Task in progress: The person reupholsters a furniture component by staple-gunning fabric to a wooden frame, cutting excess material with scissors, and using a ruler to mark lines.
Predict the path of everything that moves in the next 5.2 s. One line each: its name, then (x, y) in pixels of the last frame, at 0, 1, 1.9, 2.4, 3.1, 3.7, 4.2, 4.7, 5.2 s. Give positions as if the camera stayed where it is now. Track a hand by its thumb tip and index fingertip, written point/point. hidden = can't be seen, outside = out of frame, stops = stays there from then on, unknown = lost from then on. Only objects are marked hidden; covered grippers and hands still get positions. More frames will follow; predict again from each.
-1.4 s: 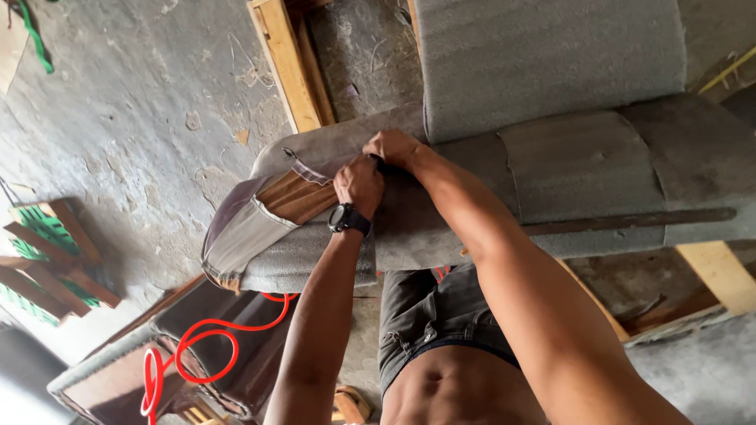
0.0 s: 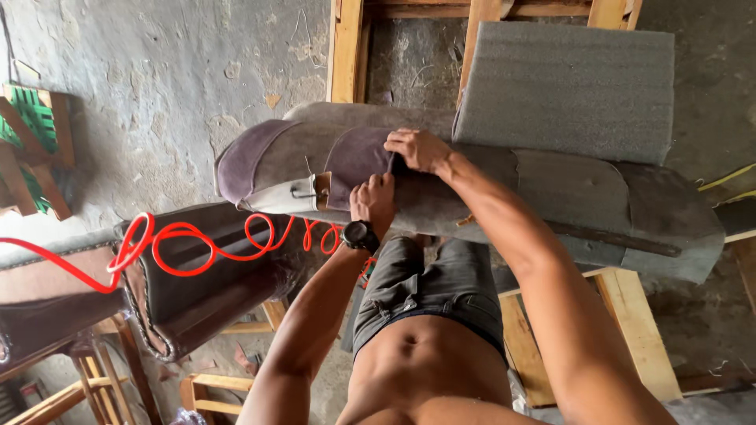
purple and grey fabric cover: (305, 163) (297, 197) (310, 187) (344, 167) (339, 179) (330, 192) (320, 183) (275, 169) (289, 181)
left hand: (388, 194)/(385, 182) (382, 242)/(379, 234) (367, 254)/(374, 247) (394, 238)/(392, 240) (391, 209)/(391, 209) (394, 207)/(396, 206) (384, 201)/(388, 199) (351, 279)/(356, 280) (338, 187)/(339, 168)
right hand: (402, 149)/(387, 148) (389, 211)/(382, 208) (386, 235)/(386, 232) (412, 139)/(409, 138) (426, 133)/(429, 138) (436, 70)/(438, 69) (417, 131)/(418, 126) (361, 269)/(352, 238) (364, 240)/(363, 247)

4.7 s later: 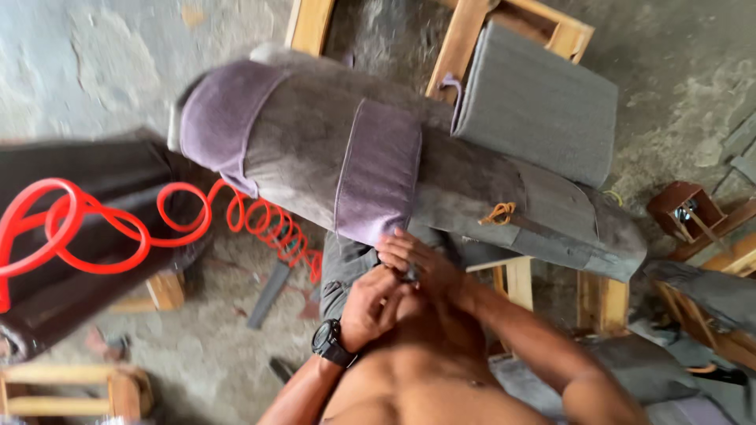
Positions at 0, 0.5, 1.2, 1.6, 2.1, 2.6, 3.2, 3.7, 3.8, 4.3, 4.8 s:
purple and grey fabric cover: (301, 144) (339, 166) (311, 123) (335, 136) (320, 135) (322, 114) (361, 95) (340, 87) (332, 87) (326, 100) (341, 76)
left hand: (397, 284)/(399, 284) (391, 182)/(401, 161) (398, 131)/(396, 120) (399, 127)/(396, 118) (408, 132)/(404, 130) (427, 119)/(418, 121) (433, 133)/(432, 134) (407, 131)/(396, 122) (398, 121)/(396, 118) (422, 160)/(431, 161) (401, 105)/(387, 132)
right hand: (397, 271)/(390, 238) (407, 242)/(399, 247) (401, 241)/(385, 246) (410, 241)/(396, 239) (445, 244)/(428, 256) (430, 247)/(415, 252) (450, 210)/(436, 211) (464, 145)/(458, 141) (418, 140)/(420, 140) (390, 147)/(403, 128) (413, 135)/(418, 123)

